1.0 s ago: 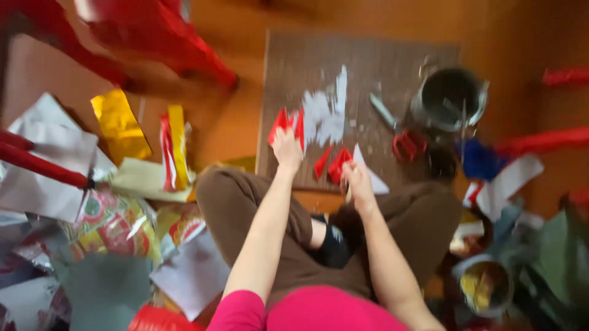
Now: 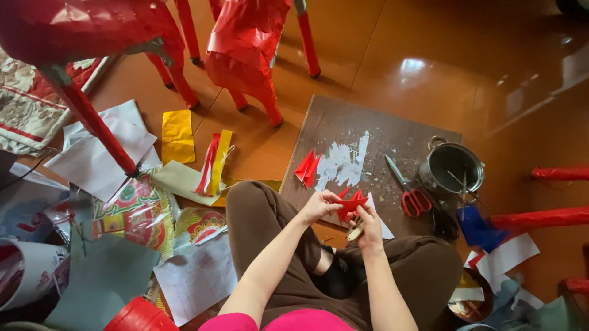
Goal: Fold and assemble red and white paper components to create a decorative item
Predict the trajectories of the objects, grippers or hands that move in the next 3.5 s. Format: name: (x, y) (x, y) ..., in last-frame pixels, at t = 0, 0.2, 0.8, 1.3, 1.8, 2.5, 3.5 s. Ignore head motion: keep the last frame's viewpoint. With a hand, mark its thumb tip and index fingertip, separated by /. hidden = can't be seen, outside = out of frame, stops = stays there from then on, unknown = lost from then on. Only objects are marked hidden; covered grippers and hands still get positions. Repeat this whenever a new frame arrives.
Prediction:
small folded red paper piece: (351, 203) (354, 201) (349, 211) (348, 207) (348, 200) (360, 216) (355, 196)
small white stapler: (355, 232) (356, 224) (357, 236) (367, 228) (378, 221) hidden (342, 225)
left hand: (345, 207)/(343, 199) (344, 200)/(343, 198) (347, 211)/(347, 204) (347, 209)/(350, 193) (334, 205)/(336, 209) (343, 214)/(348, 212) (289, 127)/(294, 125)
right hand: (359, 205)/(360, 202) (366, 205)/(365, 203) (352, 214)/(356, 211) (348, 221)/(348, 214) (396, 209)/(391, 204) (345, 217)/(348, 216) (344, 233)/(342, 215)

